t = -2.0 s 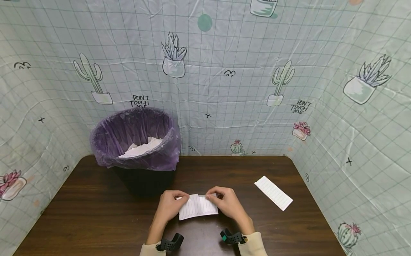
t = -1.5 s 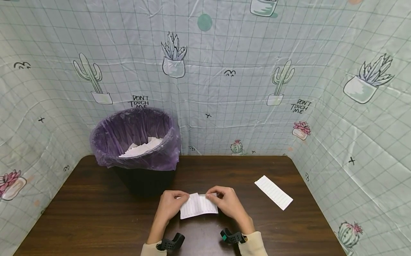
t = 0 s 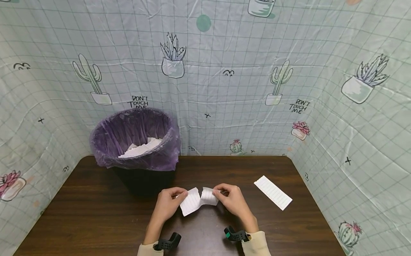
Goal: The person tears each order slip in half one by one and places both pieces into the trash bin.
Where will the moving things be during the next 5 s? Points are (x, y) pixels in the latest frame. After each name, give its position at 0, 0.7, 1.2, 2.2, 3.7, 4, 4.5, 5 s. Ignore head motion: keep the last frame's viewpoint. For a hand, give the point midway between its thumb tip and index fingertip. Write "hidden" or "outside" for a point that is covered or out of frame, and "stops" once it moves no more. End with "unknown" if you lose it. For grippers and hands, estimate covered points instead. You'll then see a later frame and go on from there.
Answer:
right hand: (215, 191) (217, 190) (218, 190) (221, 188) stops

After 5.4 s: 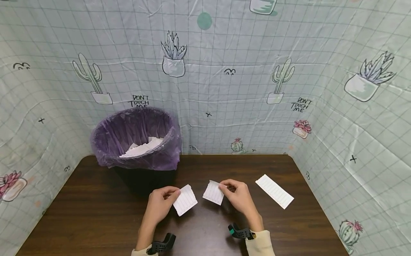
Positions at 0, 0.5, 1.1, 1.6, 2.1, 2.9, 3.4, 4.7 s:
half of white lined order slip: (185, 201) (183, 200) (180, 197) (177, 194) (175, 191) (167, 187) (164, 184) (150, 168)
half of white lined order slip: (214, 193) (211, 190) (206, 187) (203, 184) (199, 181) (193, 175) (189, 171) (183, 158)
left hand: (182, 190) (180, 189) (176, 186) (174, 184) (171, 181) (163, 176) (160, 172) (144, 157)
right hand: (221, 185) (217, 183) (213, 179) (209, 176) (206, 172) (200, 166) (196, 163) (190, 150)

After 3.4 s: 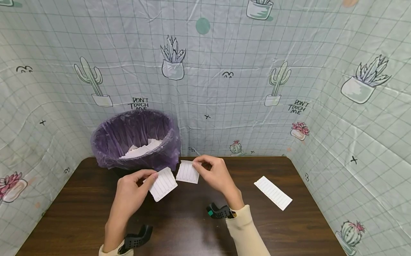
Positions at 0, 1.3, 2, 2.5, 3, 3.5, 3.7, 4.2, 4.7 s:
half of white lined order slip: (163, 185) (149, 169) (141, 163) (128, 149) (121, 140) (119, 140) (120, 142) hidden hidden
half of white lined order slip: (188, 172) (182, 159) (177, 153) (169, 143) (162, 135) (156, 129) (154, 128) (153, 128) hidden
left hand: (159, 173) (143, 158) (137, 153) (123, 141) (114, 131) (114, 131) (117, 133) (124, 134) (134, 136)
right hand: (195, 164) (189, 151) (183, 145) (176, 135) (169, 126) (162, 121) (159, 120) (158, 120) (162, 120)

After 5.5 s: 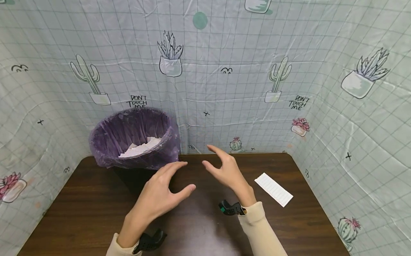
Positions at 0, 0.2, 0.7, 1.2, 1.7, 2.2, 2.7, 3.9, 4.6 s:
half of white lined order slip: (266, 183) (266, 183) (266, 183) (266, 182) (267, 181) (256, 181) (226, 187) (200, 200) (199, 203)
half of white lined order slip: (281, 196) (281, 196) (280, 196) (280, 196) (280, 196) (271, 195) (244, 195) (218, 203) (216, 205)
left hand: (193, 174) (200, 183) (210, 192) (214, 196) (217, 199) (218, 199) (215, 196) (207, 191) (208, 195)
right hand: (207, 153) (224, 163) (263, 172) (278, 180) (280, 183) (269, 184) (241, 183) (214, 193) (210, 196)

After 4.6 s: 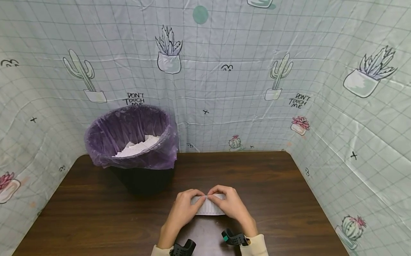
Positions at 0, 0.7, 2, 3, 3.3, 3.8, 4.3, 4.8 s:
half of white lined order slip: (200, 205) (199, 210) (198, 202) (194, 198) stops
half of white lined order slip: (216, 206) (215, 208) (217, 200) (214, 198) (214, 197) (214, 195) stops
left hand: (208, 195) (205, 195) (196, 192) (193, 191) (192, 191) (190, 190) stops
right hand: (209, 195) (207, 197) (216, 189) (219, 190) stops

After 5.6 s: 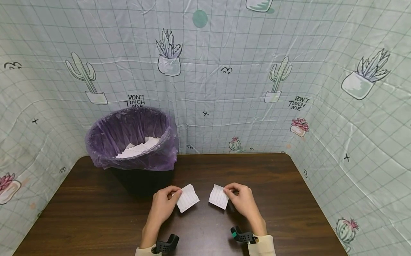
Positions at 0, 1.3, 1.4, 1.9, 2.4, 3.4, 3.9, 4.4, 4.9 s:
half of white lined order slip: (187, 198) (182, 198) (182, 198) (182, 198) (182, 197) (174, 195) (165, 188) (162, 182) (158, 175)
half of white lined order slip: (219, 197) (224, 195) (224, 195) (225, 194) (224, 194) (210, 189) (204, 177) (197, 169) (191, 156)
left hand: (184, 190) (179, 190) (179, 190) (180, 190) (179, 189) (173, 187) (165, 181) (160, 176) (156, 169)
right hand: (225, 189) (232, 186) (232, 186) (233, 186) (232, 186) (214, 180) (208, 169) (201, 161) (196, 148)

